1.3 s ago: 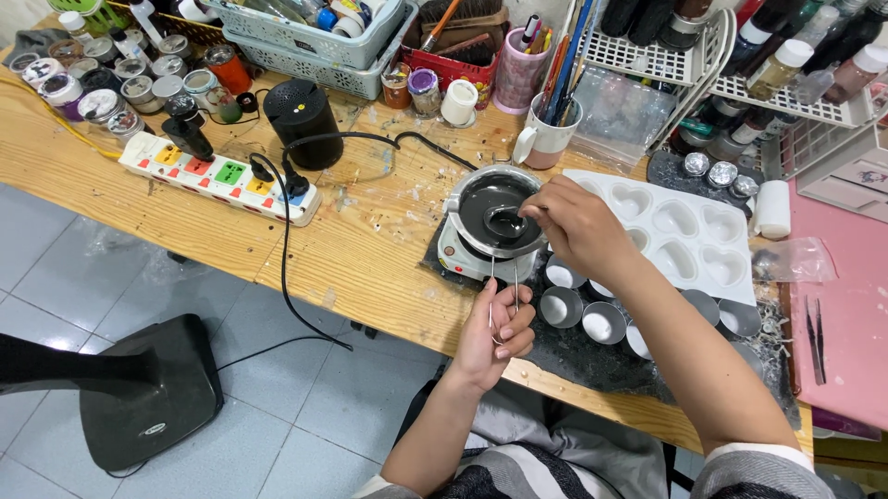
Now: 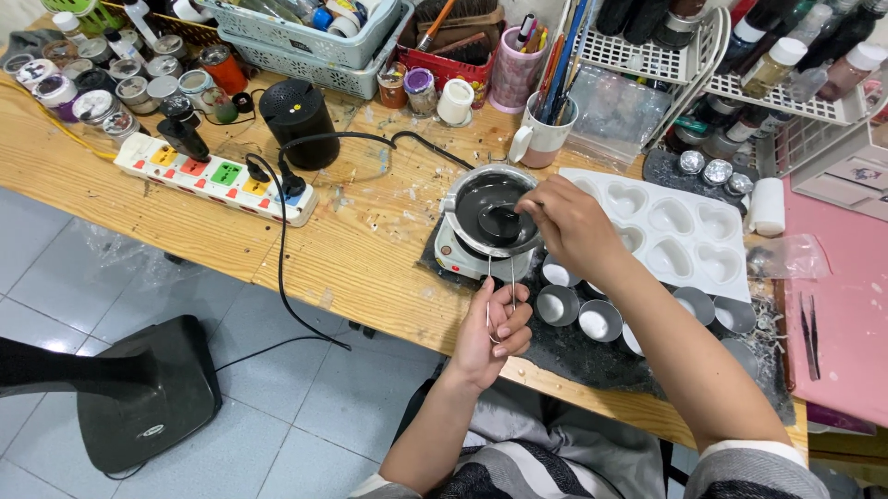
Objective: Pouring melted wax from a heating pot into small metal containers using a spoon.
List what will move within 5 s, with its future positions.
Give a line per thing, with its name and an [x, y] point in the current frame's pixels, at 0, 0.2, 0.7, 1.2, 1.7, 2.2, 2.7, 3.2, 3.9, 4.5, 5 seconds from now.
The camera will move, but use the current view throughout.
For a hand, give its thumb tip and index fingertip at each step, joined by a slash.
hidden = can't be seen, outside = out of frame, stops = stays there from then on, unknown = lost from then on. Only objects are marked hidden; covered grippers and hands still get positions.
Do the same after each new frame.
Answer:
metal spoon: [511, 211] [515, 205] [535, 202] [541, 217] [548, 205] [531, 204] [542, 198] [546, 191] [544, 196] [550, 217] [535, 214]
right hand: [524, 209]/[524, 209] [527, 199]/[524, 200] [591, 196]/[577, 203] [570, 193]/[553, 204] [621, 180]/[595, 193] [548, 215]/[544, 211] [570, 193]/[562, 199] [577, 170]/[567, 182] [580, 203]/[573, 203] [574, 211]/[570, 219] [549, 195]/[551, 202]

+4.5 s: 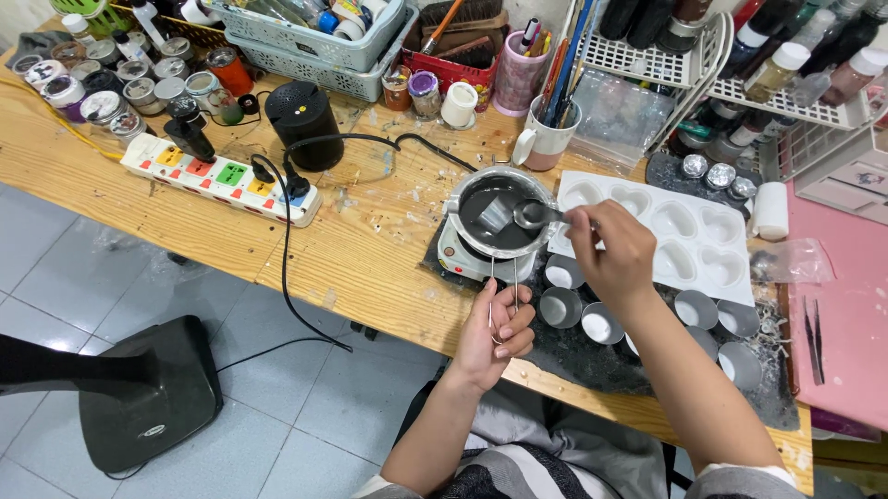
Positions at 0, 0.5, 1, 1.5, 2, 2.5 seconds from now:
metal spoon: [551, 216] [536, 213] [523, 210] [525, 209] [541, 213] [548, 200]
small metal cup: [495, 216] [490, 220] [486, 223] [493, 228] [489, 224] [507, 195]
right hand: [575, 211]/[570, 219] [549, 195]/[551, 202] [535, 198]/[535, 203] [545, 189]/[536, 200] [570, 177]/[559, 197] [606, 154]/[588, 176]

